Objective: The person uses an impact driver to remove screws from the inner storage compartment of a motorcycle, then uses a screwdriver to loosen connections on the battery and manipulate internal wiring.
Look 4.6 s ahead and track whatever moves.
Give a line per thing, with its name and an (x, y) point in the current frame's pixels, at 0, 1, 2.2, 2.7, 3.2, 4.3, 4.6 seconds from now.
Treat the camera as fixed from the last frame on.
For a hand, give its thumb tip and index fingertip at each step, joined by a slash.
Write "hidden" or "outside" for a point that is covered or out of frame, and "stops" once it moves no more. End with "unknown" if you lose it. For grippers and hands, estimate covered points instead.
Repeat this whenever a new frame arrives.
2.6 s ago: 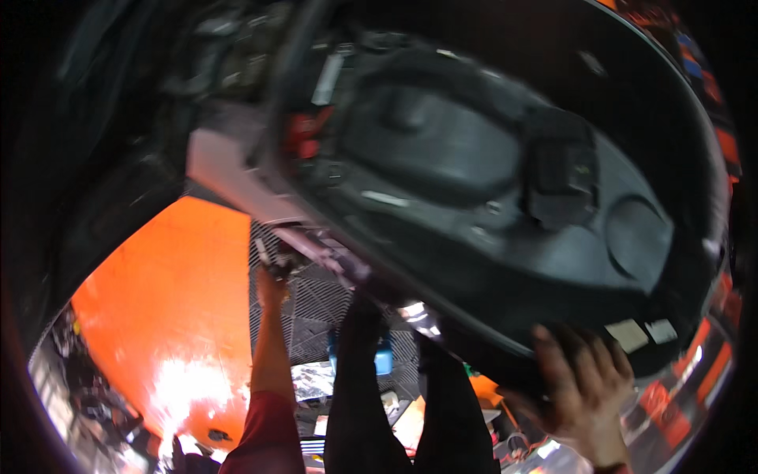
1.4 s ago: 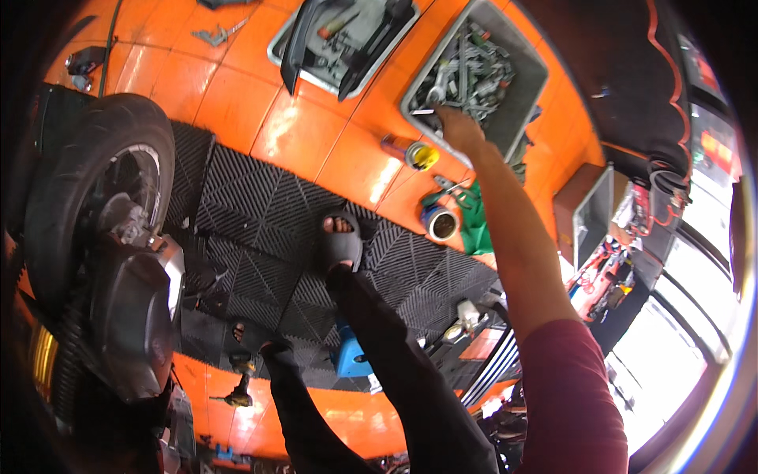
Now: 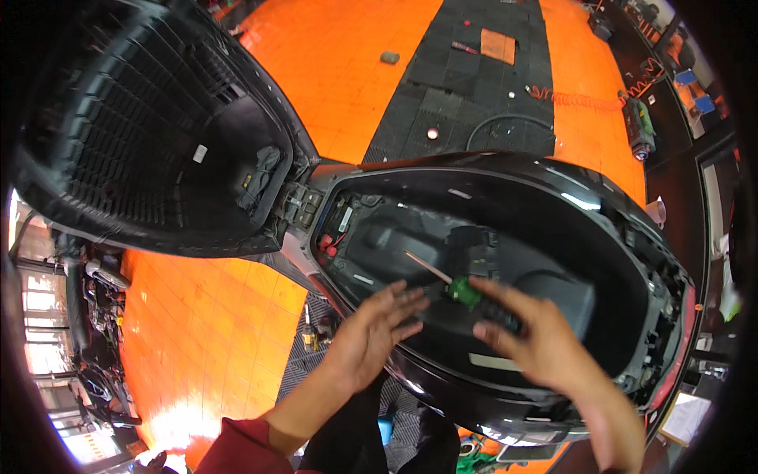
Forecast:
green and black screwdriver: (467, 294) (365, 222) (359, 225) stops
left hand: (387, 297)/(403, 284) (343, 218)/(351, 215) (339, 214)/(343, 212) (343, 214)/(347, 213) (342, 214)/(351, 210) (338, 211)/(345, 213) (335, 217)/(344, 215)
right hand: (472, 335)/(468, 283) (368, 226)/(371, 224) (367, 236)/(366, 219) (371, 225)/(377, 214) (370, 226)/(372, 217) (376, 229)/(374, 224) (379, 224)/(379, 218)

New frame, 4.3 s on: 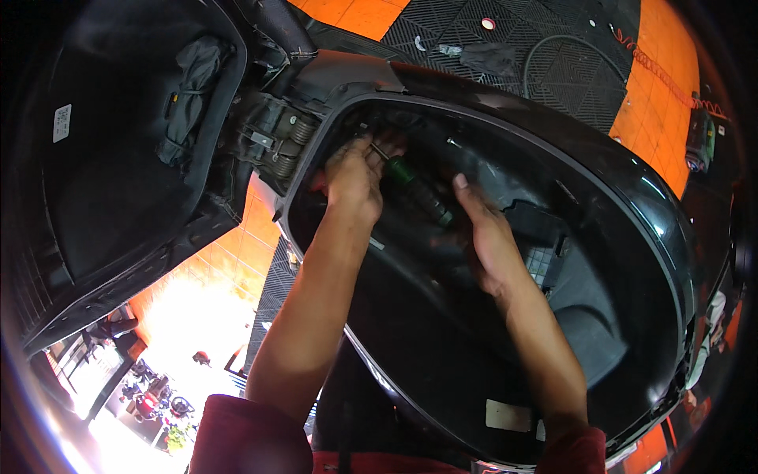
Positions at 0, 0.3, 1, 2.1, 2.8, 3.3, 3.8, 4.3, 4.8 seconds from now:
green and black screwdriver: (402, 172) (404, 166) (414, 161) (447, 172) (441, 173) (434, 172) (434, 168) (426, 171) (421, 174)
left hand: (368, 126)/(379, 127) (361, 133)/(376, 129) (344, 125)/(349, 118) (339, 136)/(347, 130) (339, 140)/(340, 136) (350, 139)/(360, 139) (357, 131)/(362, 126) (352, 132)/(359, 120) (351, 133)/(360, 121)
right hand: (438, 201)/(431, 174) (442, 187)/(439, 164) (436, 196)/(428, 169) (475, 210)/(470, 179) (467, 207)/(465, 177) (458, 206)/(459, 170) (457, 203)/(460, 167) (444, 209)/(450, 172) (439, 213)/(447, 175)

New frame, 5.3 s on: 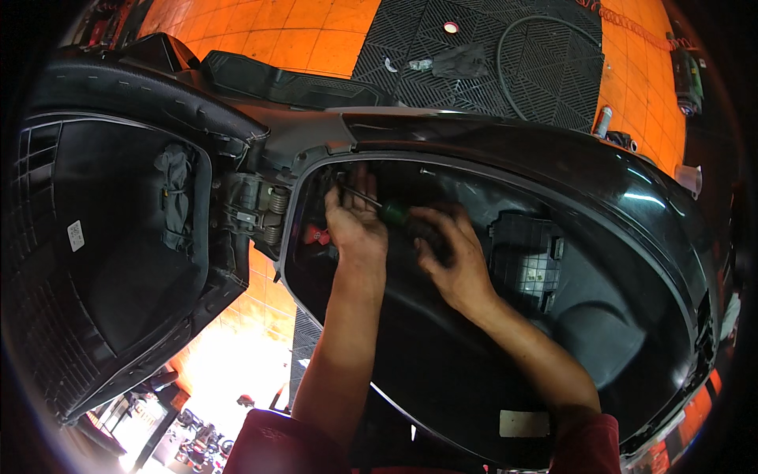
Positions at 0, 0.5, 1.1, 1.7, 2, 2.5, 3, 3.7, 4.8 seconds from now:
green and black screwdriver: (394, 213) (386, 211) (387, 205) (386, 198) (385, 204) (388, 204) (385, 204) (391, 198) (386, 204)
left hand: (327, 184)/(340, 170) (326, 184)/(337, 169) (325, 179)/(334, 166) (348, 181)/(357, 170) stops
right hand: (418, 249)/(417, 213) (409, 242)/(407, 206) (414, 235)/(404, 207) (412, 194)/(417, 181) (412, 224)/(418, 198) (421, 219)/(426, 204) (417, 225)/(430, 201) (426, 219)/(435, 208) (420, 228)/(432, 214)

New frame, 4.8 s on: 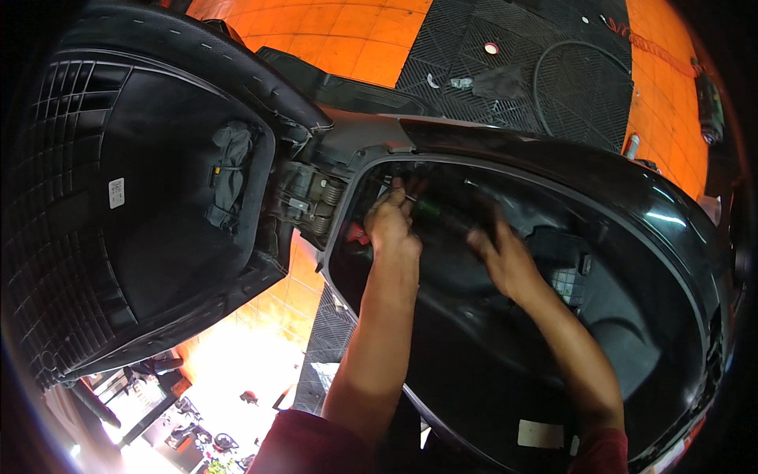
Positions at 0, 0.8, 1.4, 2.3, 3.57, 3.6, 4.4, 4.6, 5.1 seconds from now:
green and black screwdriver: (429, 210) (432, 204) (437, 213) (440, 240) (400, 260) (402, 260) (401, 265) (398, 268) (407, 266)
left hand: (399, 182)/(400, 177) (393, 180)/(399, 176) (399, 181)/(404, 165) (375, 259)/(373, 234) (389, 283)/(373, 265) (389, 284)/(373, 267) (396, 284)/(394, 271) (377, 259)/(396, 255) (381, 240)/(392, 237)
right hand: (461, 235)/(472, 223) (462, 246)/(478, 204) (463, 235)/(428, 192) (453, 275)/(453, 226) (412, 267)/(410, 246) (410, 273)/(408, 246) (409, 280)/(407, 230) (418, 301)/(395, 256) (439, 292)/(437, 271)

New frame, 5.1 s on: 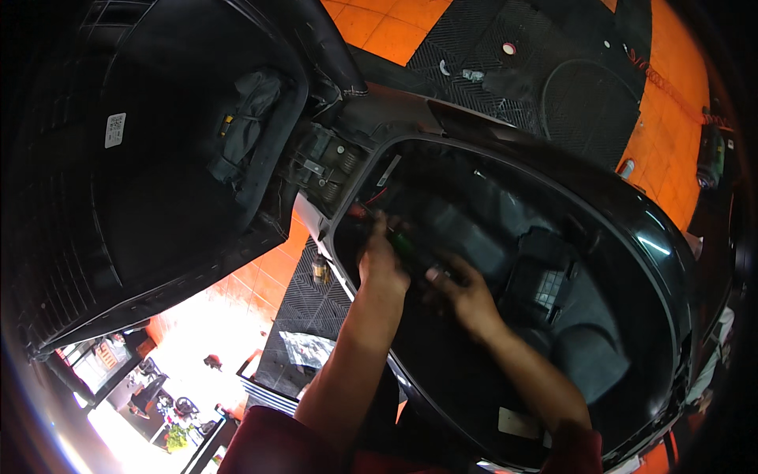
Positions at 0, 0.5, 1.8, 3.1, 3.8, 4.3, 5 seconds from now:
green and black screwdriver: (403, 245) (400, 251) (402, 245) (364, 317) (363, 313) (367, 319) (365, 326)
left hand: (379, 216)/(389, 214) (368, 210)/(379, 212) (363, 209)/(378, 210) (352, 311)/(380, 328) (352, 312)/(376, 336) (367, 324)/(385, 341) (363, 328)/(385, 343)
right hand: (434, 274)/(431, 254) (426, 286)/(431, 252) (420, 288)/(424, 253) (356, 211)/(367, 210) (357, 217)/(364, 209) (353, 218)/(359, 217) (353, 221)/(359, 215)

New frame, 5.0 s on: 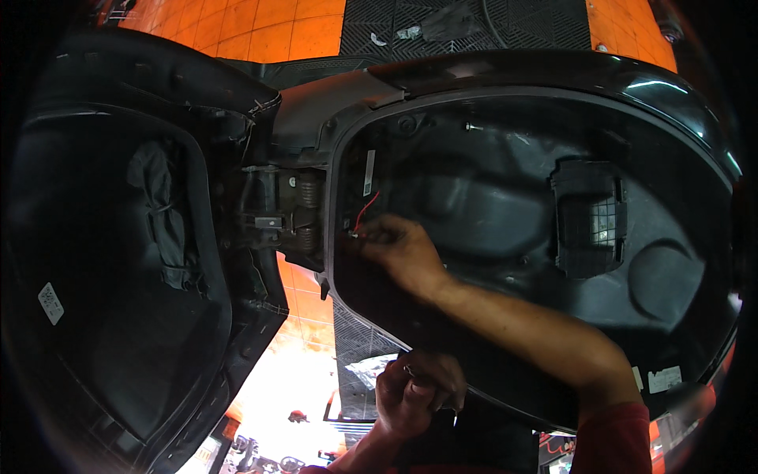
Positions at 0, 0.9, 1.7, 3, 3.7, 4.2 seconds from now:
left hand: (417, 386)/(451, 383) (418, 387)/(452, 385) (417, 385)/(451, 383) (415, 394)/(448, 390) (419, 394)/(447, 390) (426, 402)/(439, 393)
right hand: (357, 248)/(361, 236) (353, 235)/(368, 232) (361, 227)/(367, 225) (355, 245)/(362, 229) (359, 256)/(365, 238) (348, 236)/(354, 243)

